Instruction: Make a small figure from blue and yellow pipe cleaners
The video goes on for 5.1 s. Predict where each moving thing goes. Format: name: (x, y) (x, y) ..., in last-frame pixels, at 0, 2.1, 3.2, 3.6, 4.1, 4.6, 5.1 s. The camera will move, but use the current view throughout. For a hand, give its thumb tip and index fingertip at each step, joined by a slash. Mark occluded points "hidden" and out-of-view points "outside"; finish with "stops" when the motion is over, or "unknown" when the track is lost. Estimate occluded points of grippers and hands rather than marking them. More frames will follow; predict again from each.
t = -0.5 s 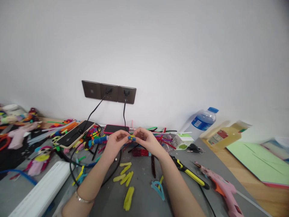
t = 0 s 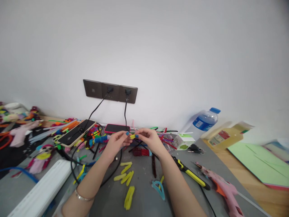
short folded yellow pipe cleaner: (132, 137) hidden (126, 158) stops
long light blue pipe cleaner: hidden hidden (124, 137) (134, 137) (133, 136) (138, 135) (147, 136)
left hand: (131, 134)/(131, 135) (142, 152)/(141, 156) (136, 137)/(137, 137) (134, 136)/(134, 137) (133, 135)/(133, 135) (134, 136)/(130, 137) (138, 144)/(134, 146)
right hand: (136, 136)/(135, 135) (77, 207)/(82, 194) (131, 143)/(127, 135) (144, 137)/(140, 124) (139, 139)/(141, 139) (147, 132)/(148, 134) (161, 124)/(161, 126)

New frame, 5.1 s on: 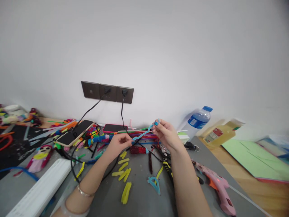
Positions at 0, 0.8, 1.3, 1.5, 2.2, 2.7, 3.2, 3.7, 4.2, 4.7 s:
long light blue pipe cleaner: (143, 134) (135, 128) (130, 133) (131, 133) (134, 133) (135, 133) (154, 129) (148, 123) (152, 125) (149, 126)
left hand: (135, 142)/(131, 144) (124, 130)/(122, 132) (123, 130)/(120, 129) (123, 130)/(121, 130) (129, 133)/(127, 137) (129, 133)/(128, 138) (135, 141)/(132, 148) (129, 134)/(129, 139) (131, 134)/(131, 136) (131, 135)/(130, 135)
right hand: (155, 123)/(156, 125) (149, 123)/(152, 124) (140, 135)/(143, 135) (141, 135)/(144, 136) (147, 131)/(148, 132) (149, 131)/(148, 131) (176, 117)/(179, 118) (157, 120)/(153, 117) (140, 128)/(140, 129) (133, 133)/(133, 133)

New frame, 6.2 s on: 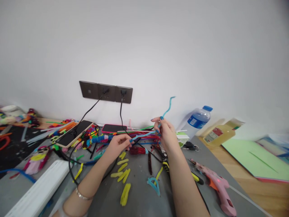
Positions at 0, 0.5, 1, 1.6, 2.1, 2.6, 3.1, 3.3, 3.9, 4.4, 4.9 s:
long light blue pipe cleaner: (156, 129) (147, 127) (145, 130) (143, 138) (132, 147) (135, 145) (140, 141) (137, 140) (132, 144) (132, 144) (131, 141)
left hand: (133, 140)/(131, 144) (127, 134)/(126, 136) (126, 131)/(125, 131) (124, 131)/(124, 130) (129, 134)/(128, 133) (129, 134)/(129, 133) (132, 139)/(131, 139) (129, 134)/(128, 133) (126, 133)/(124, 133) (126, 133)/(125, 132) (128, 133)/(124, 136)
right hand: (159, 116)/(151, 121) (148, 121)/(144, 122) (147, 120)/(142, 124) (152, 119)/(150, 126) (132, 138)/(132, 149) (134, 137)/(137, 148) (142, 130)/(142, 136) (141, 129)/(143, 135) (134, 137)/(135, 138) (133, 140)/(134, 142) (131, 139)/(129, 136)

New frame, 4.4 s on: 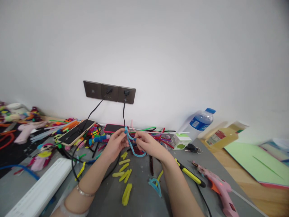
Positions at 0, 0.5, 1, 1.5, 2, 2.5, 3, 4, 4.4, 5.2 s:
long light blue pipe cleaner: (134, 145) (133, 142) (131, 143) (131, 139) (133, 130) (138, 133) (145, 130) (144, 135) (146, 142) (148, 149)
left hand: (129, 133)/(127, 132) (131, 134)/(127, 136) (128, 132)/(124, 133) (128, 132)/(125, 134) (123, 129)/(118, 129) (125, 131)/(125, 132) (134, 138)/(131, 139) (140, 148)/(141, 155) (140, 157)/(141, 165) (139, 162)/(140, 169)
right hand: (135, 141)/(136, 142) (134, 139)/(131, 136) (132, 140)/(128, 142) (133, 143)/(131, 149) (142, 132)/(146, 142) (131, 144)/(130, 130) (138, 130)/(139, 133) (141, 131)/(141, 134) (148, 127)/(144, 141) (154, 126)/(160, 142)

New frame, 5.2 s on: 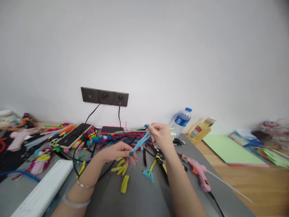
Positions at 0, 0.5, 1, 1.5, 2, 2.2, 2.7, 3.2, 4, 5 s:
long light blue pipe cleaner: (140, 142) (139, 137) (137, 136) (139, 139) (141, 139) (140, 139) (141, 138) (143, 140) (143, 145) (141, 155)
yellow and black pliers: (161, 162) (165, 163) (182, 171) (163, 173) (163, 168) (164, 172) (168, 176) (168, 181) (166, 174) (174, 200)
left hand: (134, 154)/(136, 160) (137, 149)/(139, 149) (131, 146)/(133, 146) (130, 147)/(135, 145) (130, 147)/(137, 145) (130, 145)/(136, 142) (128, 143)/(134, 139) (130, 145)/(136, 145) (132, 148)/(134, 150) (135, 150)/(138, 152)
right hand: (145, 123)/(150, 135) (163, 167)/(164, 152) (180, 167)/(172, 165) (166, 161)/(147, 161) (163, 158)/(150, 153) (164, 159)/(149, 155) (163, 162)/(150, 156) (164, 165)/(155, 161) (160, 167)/(162, 154) (141, 159)/(142, 159)

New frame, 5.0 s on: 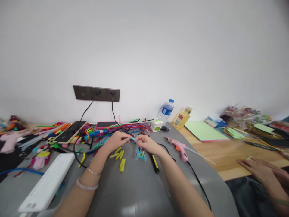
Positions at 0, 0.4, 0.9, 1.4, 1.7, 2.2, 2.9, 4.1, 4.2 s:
long light blue pipe cleaner: (135, 142) (135, 140) (134, 139) (133, 136) (133, 137) (133, 133) (135, 137) (133, 133) (133, 134)
left hand: (129, 138)/(132, 140) (135, 141)/(136, 146) (137, 141)/(137, 146) (136, 137)/(136, 141) (137, 137)/(136, 142) (135, 136)/(131, 141) (137, 143)/(134, 148) (131, 137)/(132, 142) (132, 137)/(133, 142)
right hand: (135, 144)/(136, 145) (136, 137)/(138, 138) (136, 134)/(138, 136) (136, 131)/(136, 132) (136, 131)/(136, 133) (134, 132)/(136, 133) (136, 135)/(138, 137) unknown

